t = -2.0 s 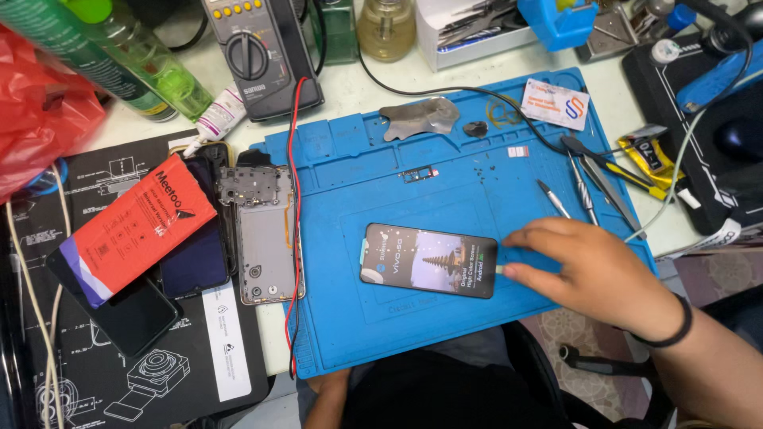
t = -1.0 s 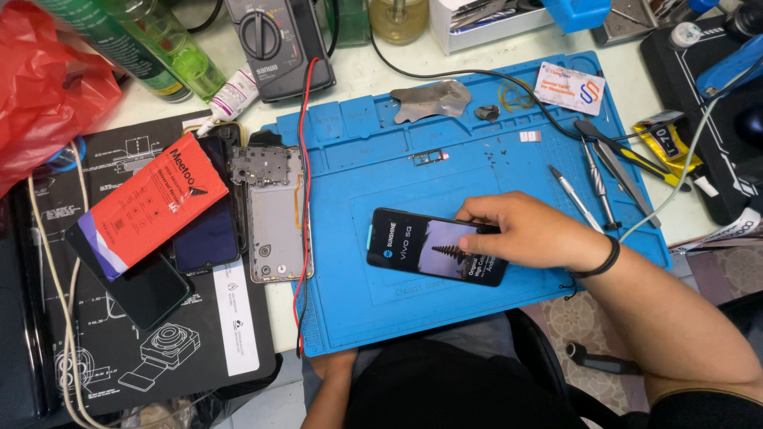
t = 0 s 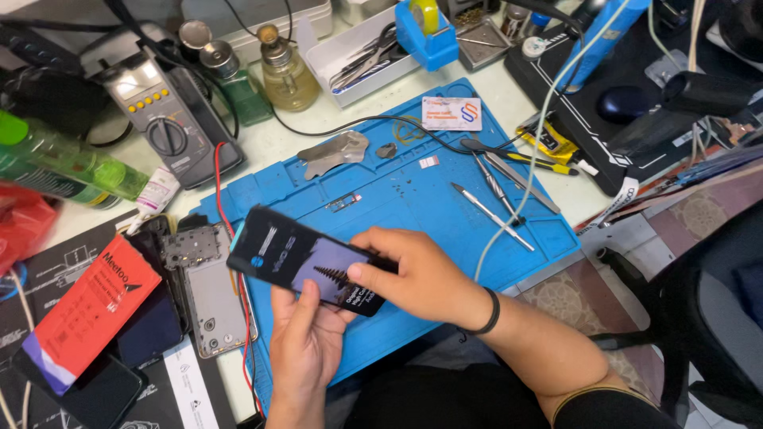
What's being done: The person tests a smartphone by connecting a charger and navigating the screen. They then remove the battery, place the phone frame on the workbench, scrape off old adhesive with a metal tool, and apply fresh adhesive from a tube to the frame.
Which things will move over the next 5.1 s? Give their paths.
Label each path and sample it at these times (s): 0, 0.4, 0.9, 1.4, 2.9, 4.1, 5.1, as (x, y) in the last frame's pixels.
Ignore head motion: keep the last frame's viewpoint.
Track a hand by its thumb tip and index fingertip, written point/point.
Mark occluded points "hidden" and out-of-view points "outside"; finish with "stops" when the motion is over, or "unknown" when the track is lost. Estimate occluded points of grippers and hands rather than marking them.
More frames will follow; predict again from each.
black smartphone with printed screen film: (310, 261) (295, 279) (301, 280) (300, 280) (303, 276) (306, 278) (298, 282)
bunch of hand tools (screwdrivers, tweezers, brush): (503, 191) (503, 191) (501, 184) (483, 203) (488, 117) (487, 146) (495, 171)
left hand: (307, 284)/(303, 249) (279, 294)/(271, 259) (285, 292)/(279, 259) (286, 291)/(281, 257) (288, 292)/(280, 257) (290, 294)/(281, 259) (284, 296)/(279, 263)
right hand: (352, 276)/(345, 257) (552, 182)/(557, 172) (505, 175)/(516, 169) (485, 219)/(503, 208) (506, 124)/(516, 118) (483, 161)/(505, 143) (502, 174)/(516, 159)

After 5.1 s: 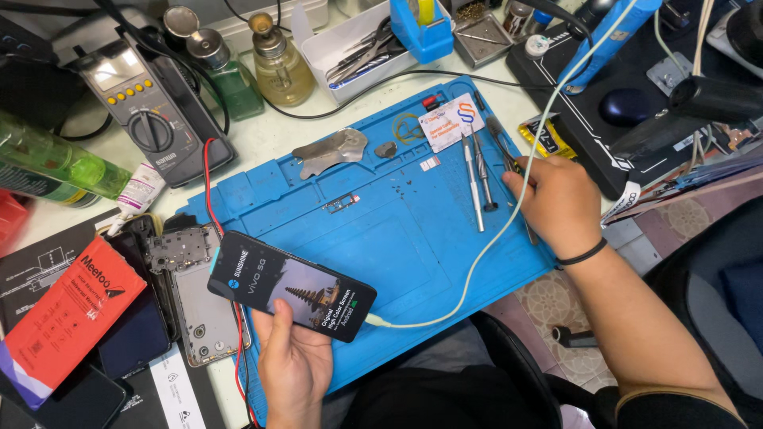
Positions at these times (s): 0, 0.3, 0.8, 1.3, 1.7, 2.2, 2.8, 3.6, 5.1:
black smartphone with printed screen film: (292, 286) (292, 287) (297, 285) (300, 284) (300, 283) (299, 283) (303, 276) (316, 266) (317, 265)
white charging cable: (517, 209) (517, 209) (517, 209) (517, 209) (517, 209) (517, 209) (517, 209) (517, 209) (487, 204)
yellow T-7000 adhesive tube: (546, 138) (546, 138) (550, 147) (614, 162) (597, 162) (552, 152) stops
left hand: (278, 302)/(272, 266) (278, 302)/(270, 264) (282, 302)/(273, 264) (285, 298)/(281, 263) (286, 299)/(281, 263) (283, 300)/(277, 264) (291, 292)/(283, 258) (280, 292)/(304, 257) (272, 292)/(324, 258)
right hand: (503, 176)/(517, 161) (552, 159)/(556, 150) (555, 169)/(565, 160) (652, 163)/(631, 165) (593, 176)/(600, 170) (573, 166)/(588, 154) (568, 233)/(579, 233) (486, 257)/(492, 235) (384, 303)/(356, 264)

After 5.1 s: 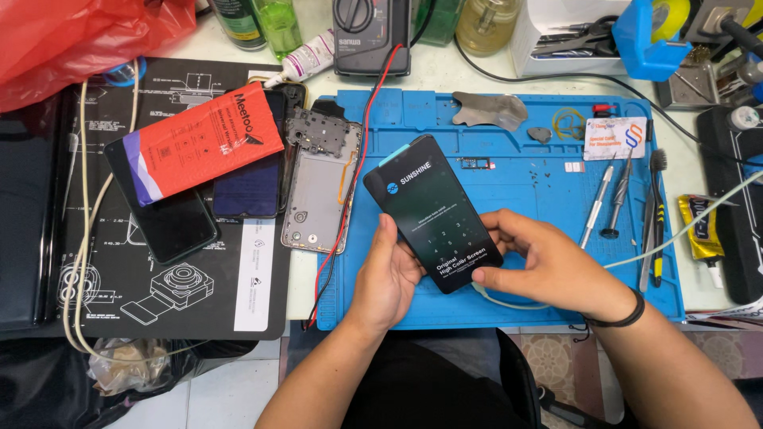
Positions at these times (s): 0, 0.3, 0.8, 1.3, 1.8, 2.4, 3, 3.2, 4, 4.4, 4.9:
black smartphone with printed screen film: (433, 213) (429, 212) (432, 213) (431, 212) (420, 209) (433, 193) (442, 240) (438, 246) (436, 244) (444, 245) (444, 244)
white charging cable: (671, 241) (674, 239) (673, 239) (672, 237) (673, 242) (672, 223) (733, 295) (733, 295) hidden hidden hidden
left hand: (382, 216)/(438, 211) (379, 218)/(433, 209) (380, 218)/(436, 211) (380, 218)/(437, 212) (366, 216)/(420, 197) (365, 205)/(474, 185) (397, 229)/(468, 232) (397, 232)/(459, 232) (394, 232)/(462, 241) (402, 231)/(467, 245) (401, 236)/(450, 230)
right hand: (478, 280)/(464, 232) (478, 287)/(468, 241) (465, 268)/(468, 235) (462, 263)/(468, 236) (479, 279)/(482, 251) (474, 291)/(474, 281) (507, 376)/(501, 335) (497, 317)/(519, 254) (459, 310)/(484, 251) (460, 306)/(471, 256) (414, 304)/(447, 242)

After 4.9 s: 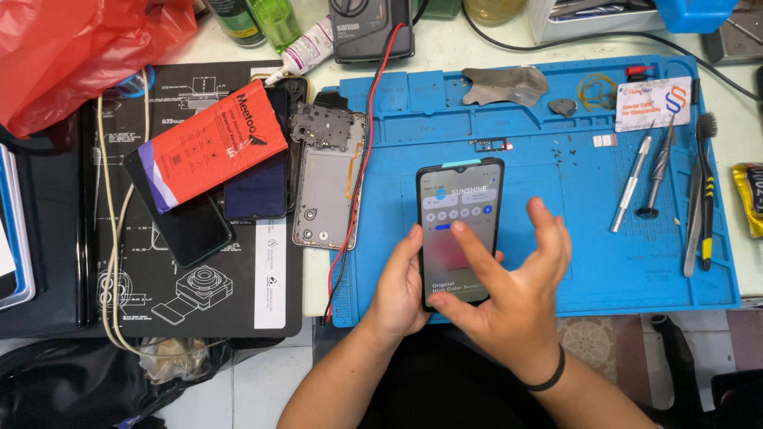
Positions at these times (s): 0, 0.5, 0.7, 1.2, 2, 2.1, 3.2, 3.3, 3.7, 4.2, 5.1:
black smartphone with printed screen film: (459, 234) (442, 229) (437, 225) (423, 221) stops
left hand: (414, 228)/(466, 218) (400, 225)/(466, 219) (392, 221)/(458, 214) (375, 221)/(445, 211) (375, 222)/(440, 206) (376, 222)/(441, 206) (385, 223)/(433, 200) (386, 223)/(431, 199) (383, 223)/(428, 199) (380, 222)/(447, 209) (373, 223)/(441, 207)
right hand: (429, 298)/(461, 233) (417, 307)/(450, 244) (421, 320)/(450, 256) (429, 342)/(455, 281) (412, 340)/(440, 274) (413, 327)/(444, 259) (395, 299)/(419, 218) (399, 290)/(426, 207) (388, 257)/(420, 168) (437, 334)/(456, 265) (486, 330)/(507, 296)

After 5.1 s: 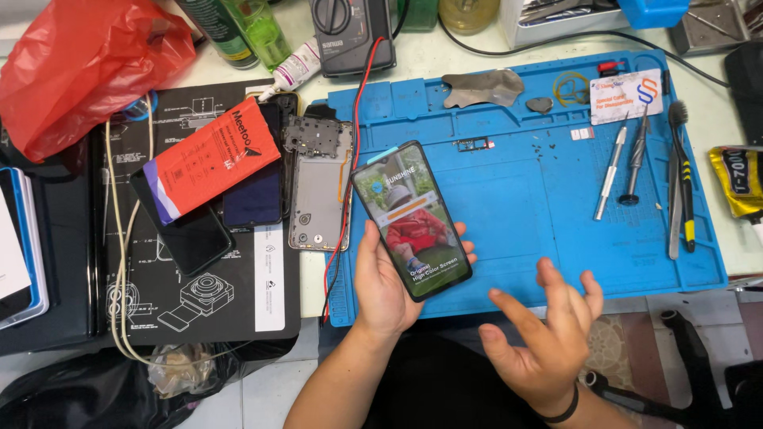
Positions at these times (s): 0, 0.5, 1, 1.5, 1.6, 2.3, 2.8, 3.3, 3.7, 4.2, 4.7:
right hand: (479, 321)/(497, 287) (451, 330)/(463, 283) (449, 288)/(474, 224) (456, 320)/(465, 273) (452, 325)/(460, 278) (419, 341)/(427, 290) (418, 341)/(426, 290) (419, 339)/(427, 291) (423, 339)/(434, 288) (441, 332)/(457, 283) (429, 333)/(442, 276)

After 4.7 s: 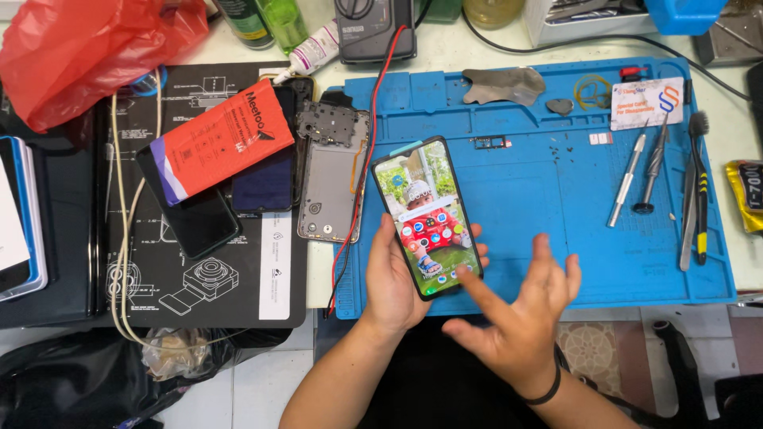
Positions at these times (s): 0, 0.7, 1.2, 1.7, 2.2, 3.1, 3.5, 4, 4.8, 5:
black smartphone with printed screen film: (427, 217) (447, 223) (443, 219) (441, 218) (433, 217) (430, 216) (430, 216) (445, 224) (443, 270) (446, 272)
left hand: (382, 217)/(447, 202) (388, 213)/(452, 195) (390, 211)/(450, 191) (384, 212)/(448, 194) (378, 213)/(452, 200) (376, 213)/(453, 198) (375, 214)/(448, 199) (398, 218)/(463, 214) (439, 287)/(459, 241) (441, 292)/(463, 238)
right hand: (435, 330)/(451, 274) (413, 275)/(421, 189) (411, 247)/(430, 166) (432, 242)/(454, 169) (446, 304)/(462, 241) (450, 319)/(469, 262) (418, 333)/(428, 271) (487, 266)/(492, 233) (482, 262)/(487, 249) (482, 261)/(488, 250)

